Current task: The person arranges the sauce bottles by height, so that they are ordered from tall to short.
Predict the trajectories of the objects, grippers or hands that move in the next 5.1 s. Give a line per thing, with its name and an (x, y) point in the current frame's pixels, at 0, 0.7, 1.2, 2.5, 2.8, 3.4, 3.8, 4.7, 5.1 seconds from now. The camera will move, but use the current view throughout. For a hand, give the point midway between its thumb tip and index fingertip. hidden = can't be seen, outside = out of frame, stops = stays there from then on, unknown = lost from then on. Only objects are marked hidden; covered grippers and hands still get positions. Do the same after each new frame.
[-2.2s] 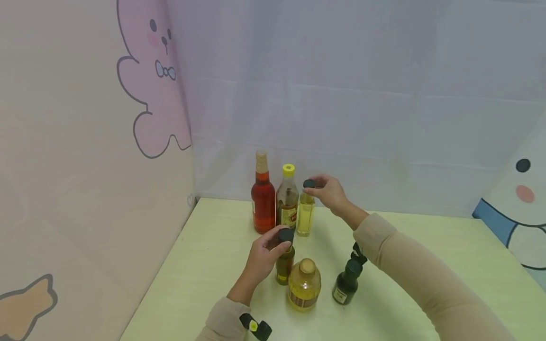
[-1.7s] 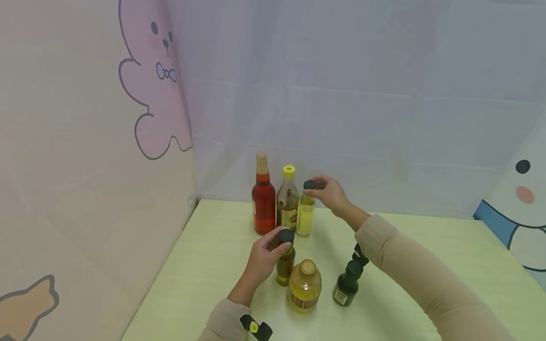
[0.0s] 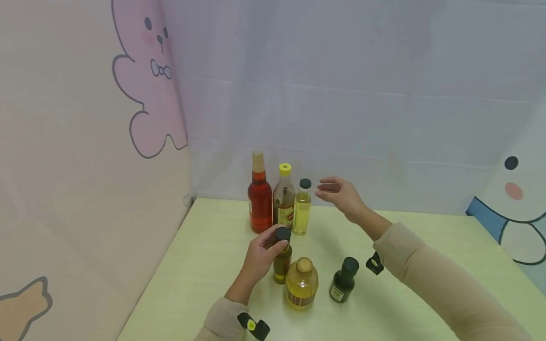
right hand: (317, 188) (323, 195) (328, 204) (342, 228) (346, 234) (350, 244) (349, 251) (350, 262) (349, 264)

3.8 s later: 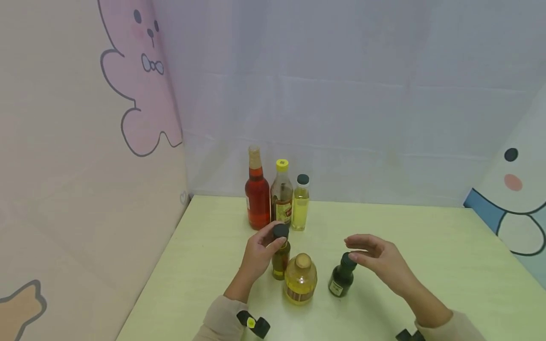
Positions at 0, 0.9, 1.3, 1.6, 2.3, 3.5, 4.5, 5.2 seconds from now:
slim olive oil bottle with black cap: (281, 256) (280, 256) (281, 256) (281, 255) (281, 254) (287, 242) (299, 231) (305, 221)
left hand: (282, 230) (283, 230) (283, 230) (283, 230) (282, 227) (289, 212) (303, 201) (309, 192)
right hand: (347, 247) (348, 257) stops

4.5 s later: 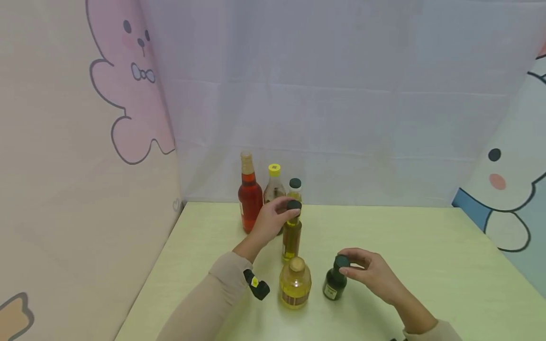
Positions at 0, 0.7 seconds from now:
slim olive oil bottle with black cap: (292, 235) (298, 225)
left hand: (296, 205) (302, 196)

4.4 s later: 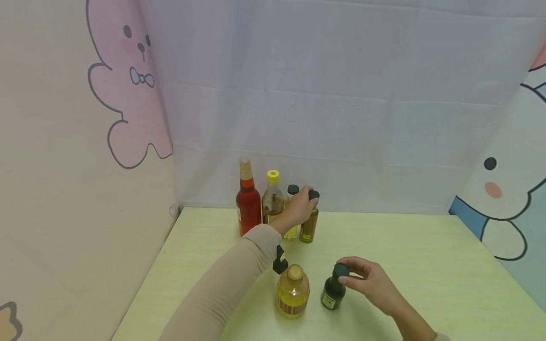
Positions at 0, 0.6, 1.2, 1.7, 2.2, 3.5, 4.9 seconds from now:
left hand: (314, 192) (316, 193) (311, 199) (308, 207) (305, 216) (299, 250) (297, 273)

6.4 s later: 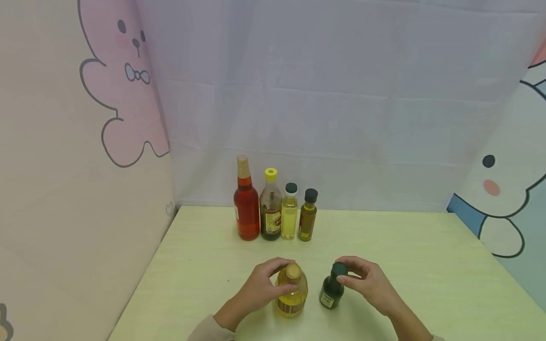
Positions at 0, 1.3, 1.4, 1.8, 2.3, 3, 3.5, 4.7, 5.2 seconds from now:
round yellow oil bottle with gold cap: (292, 291) (292, 284) (292, 283) (292, 277) (295, 272) (300, 261) (303, 255) (318, 240) (321, 238)
left hand: (296, 275) (296, 265) (296, 264) (296, 259) (299, 252) (303, 242) (306, 235) (321, 221) (325, 219)

